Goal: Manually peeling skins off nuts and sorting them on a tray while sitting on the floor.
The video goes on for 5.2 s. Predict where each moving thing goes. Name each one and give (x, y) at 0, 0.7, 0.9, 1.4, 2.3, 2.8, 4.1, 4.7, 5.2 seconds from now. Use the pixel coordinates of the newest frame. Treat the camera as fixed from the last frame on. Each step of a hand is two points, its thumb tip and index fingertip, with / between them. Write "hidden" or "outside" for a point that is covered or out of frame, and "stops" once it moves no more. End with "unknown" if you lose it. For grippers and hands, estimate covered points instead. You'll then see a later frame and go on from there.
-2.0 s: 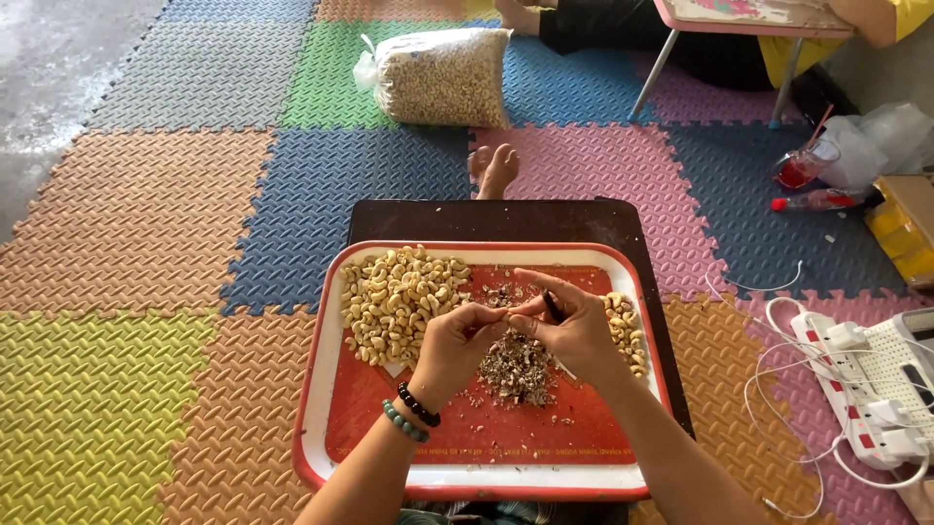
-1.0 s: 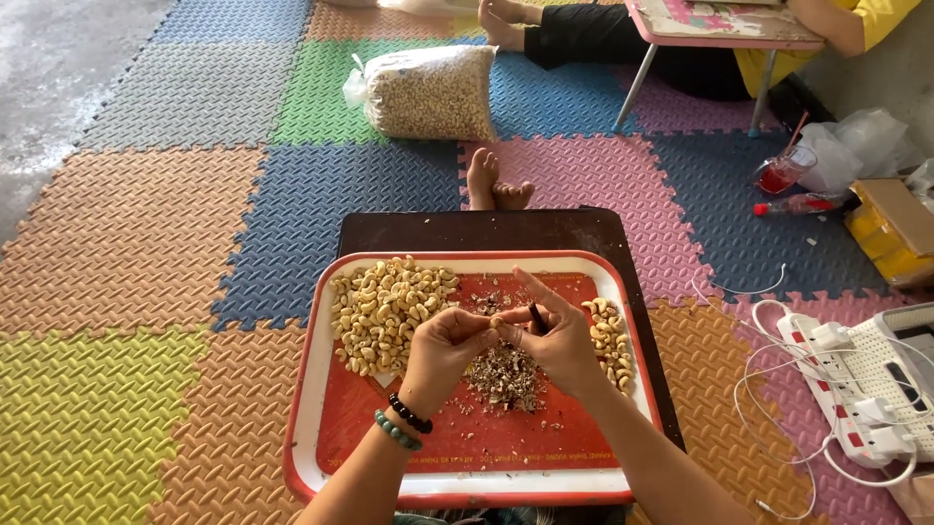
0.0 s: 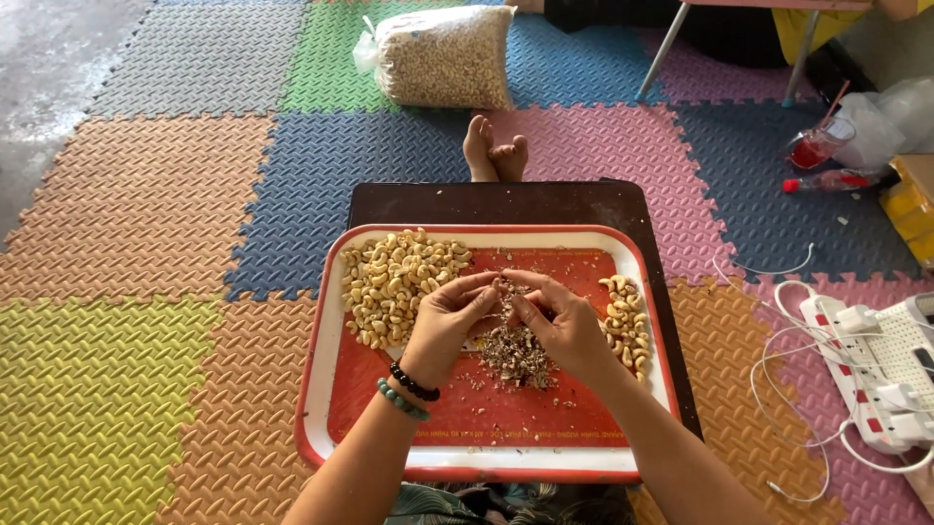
left hand: (491, 292)/(492, 277) (484, 290)/(485, 282) (486, 291)/(487, 284) (482, 283)/(486, 276) (498, 298)/(494, 281) (498, 300)/(496, 284) (499, 304)/(493, 290) stops

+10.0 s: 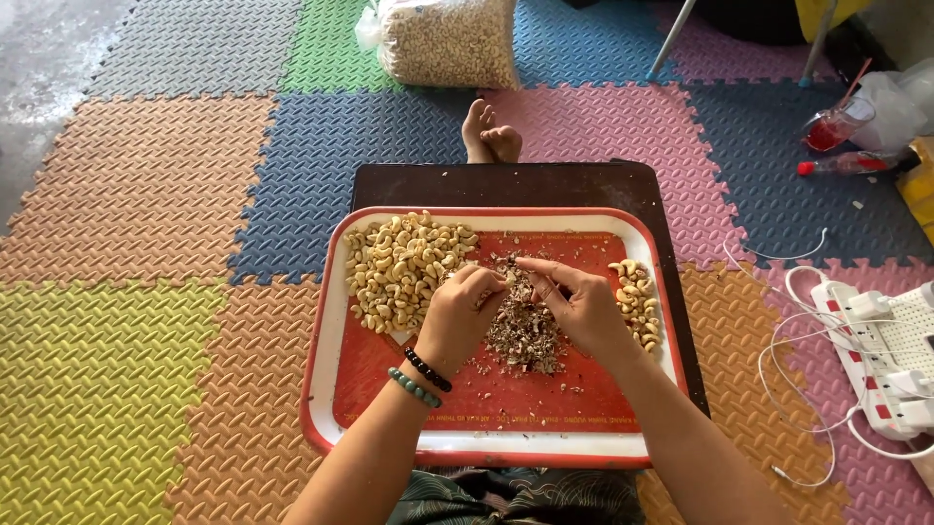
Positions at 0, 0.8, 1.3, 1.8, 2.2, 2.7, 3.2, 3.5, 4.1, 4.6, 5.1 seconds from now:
small black-handled peeling knife: (560, 290) (549, 292) (550, 298) (549, 303) (565, 287) (600, 306) (555, 280) (560, 283) (565, 282) (559, 284) (555, 293)
cashew nut: (505, 286) (510, 277) (505, 273) (509, 282) (511, 282) (513, 283) (515, 283) (513, 280) (512, 277) (516, 284) (505, 266)
left hand: (506, 292)/(497, 291) (511, 293)/(499, 279) (515, 292)/(503, 258) (516, 295)/(507, 269) (502, 286)/(495, 266) (488, 282)/(494, 266) (512, 291)/(512, 284) (506, 287)/(507, 282) (503, 285)/(505, 278) (512, 292)/(511, 282) (494, 277)/(499, 269)
right hand: (533, 278)/(519, 262) (516, 288)/(509, 262) (520, 290)/(507, 262) (521, 296)/(511, 277) (534, 271)/(526, 261) (517, 276)/(509, 245) (519, 283)/(529, 235) (522, 286)/(535, 229) (531, 282)/(546, 225) (517, 293)/(537, 235) (531, 276)/(519, 252)

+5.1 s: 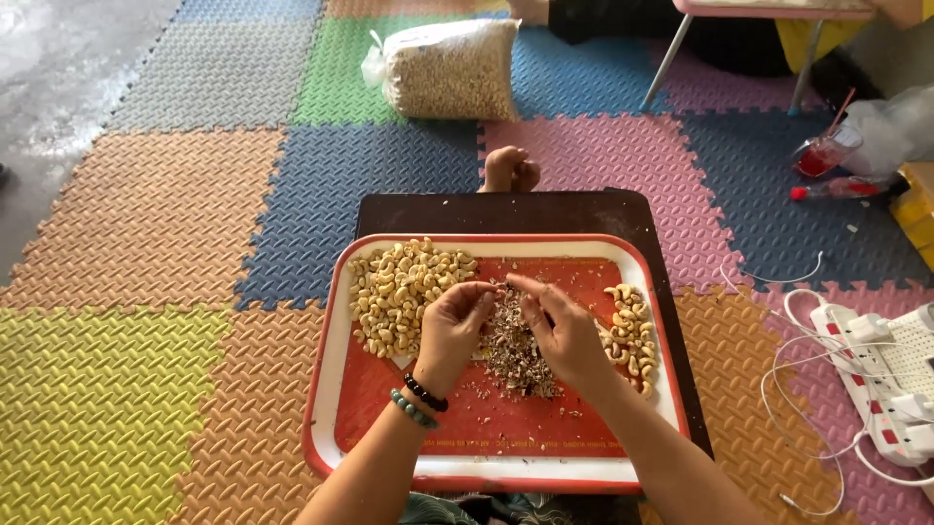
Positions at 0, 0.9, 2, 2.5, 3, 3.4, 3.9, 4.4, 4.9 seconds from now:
small black-handled peeling knife: (546, 315) (541, 319) (542, 324) (550, 315) (545, 319) (545, 320) (544, 308) (595, 297) (672, 347)
cashew nut: (498, 289) (500, 294) (501, 296) (504, 295) (503, 293) (503, 294) (505, 295) (466, 289) hidden
left hand: (488, 299)/(492, 292) (500, 303)/(497, 288) (502, 304)/(499, 292) (499, 303)/(500, 290) (499, 303)/(497, 291) (502, 303)/(500, 292) (502, 305)/(501, 291) (471, 293)/(469, 282) (495, 311)/(495, 295)
right hand: (523, 298)/(511, 275) (509, 307)/(500, 294) (509, 309)/(500, 295) (521, 305)/(508, 290) (513, 309)/(506, 291) (509, 304)/(503, 291) (519, 305)/(511, 295) (562, 292)/(567, 245) (605, 340)/(585, 303)

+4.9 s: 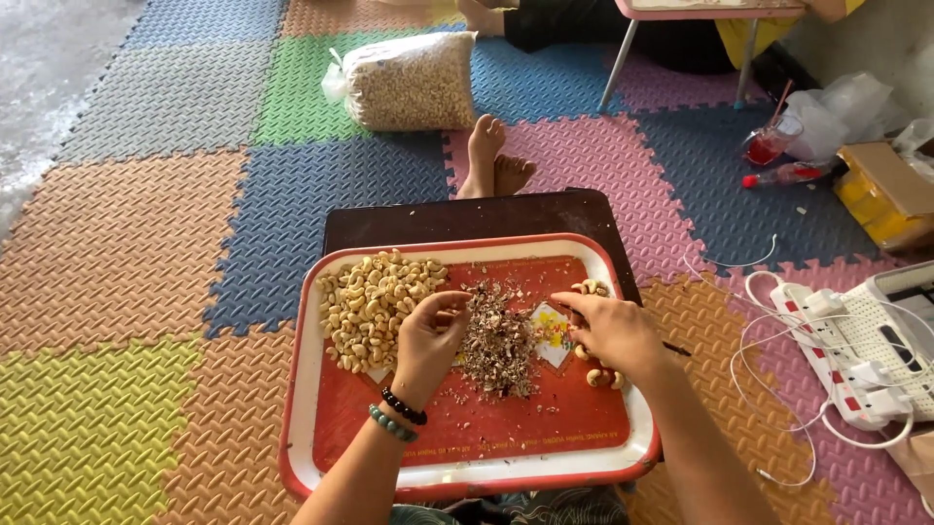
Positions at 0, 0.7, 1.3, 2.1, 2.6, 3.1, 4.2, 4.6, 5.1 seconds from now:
small black-handled peeling knife: (642, 337) (508, 295) (510, 313) (509, 318) (513, 319) stops
right hand: (578, 334)/(557, 300) (475, 303)/(478, 256) (484, 307)/(472, 294) (481, 308)/(466, 296) (484, 306)/(470, 296) (490, 309)/(475, 293) (488, 310)/(478, 293) (481, 312)/(473, 297) (488, 309)/(480, 292)

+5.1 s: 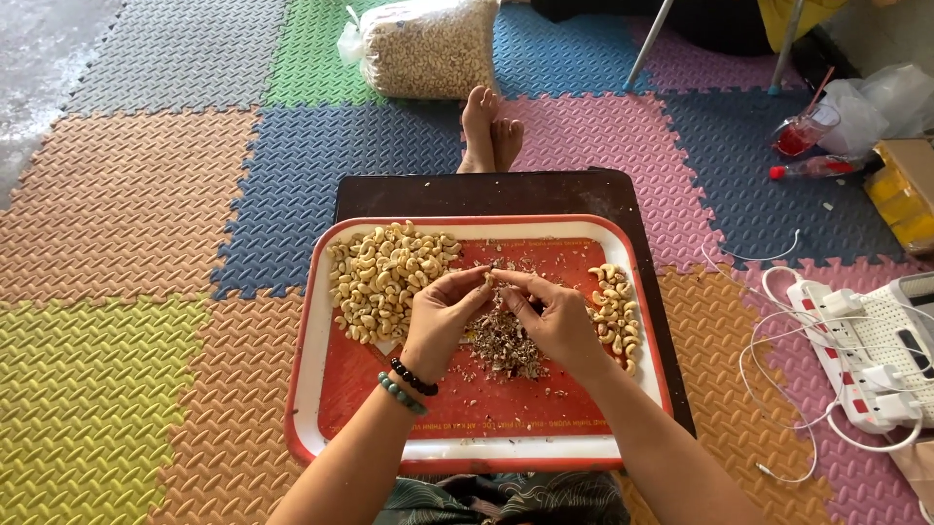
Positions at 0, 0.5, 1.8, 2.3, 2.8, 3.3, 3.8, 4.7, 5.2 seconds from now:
small black-handled peeling knife: (533, 302) hidden (534, 300) (533, 303) (534, 304) (532, 311) (565, 319) (554, 295) hidden
left hand: (488, 287)/(484, 269) (488, 290)/(485, 273) (494, 291)/(489, 268) (477, 281)/(484, 271) (485, 285)/(490, 273) (485, 285)/(493, 277) (484, 290)/(492, 279) (488, 297)/(494, 289) (477, 285)/(482, 268)
right hand: (503, 293)/(495, 275) (498, 293)/(489, 283) (502, 294)/(498, 278) (501, 297)/(490, 282) (505, 298)/(494, 277) (502, 296)/(492, 288) (502, 296)/(493, 290) (518, 285)/(504, 273) (570, 267)/(574, 230)

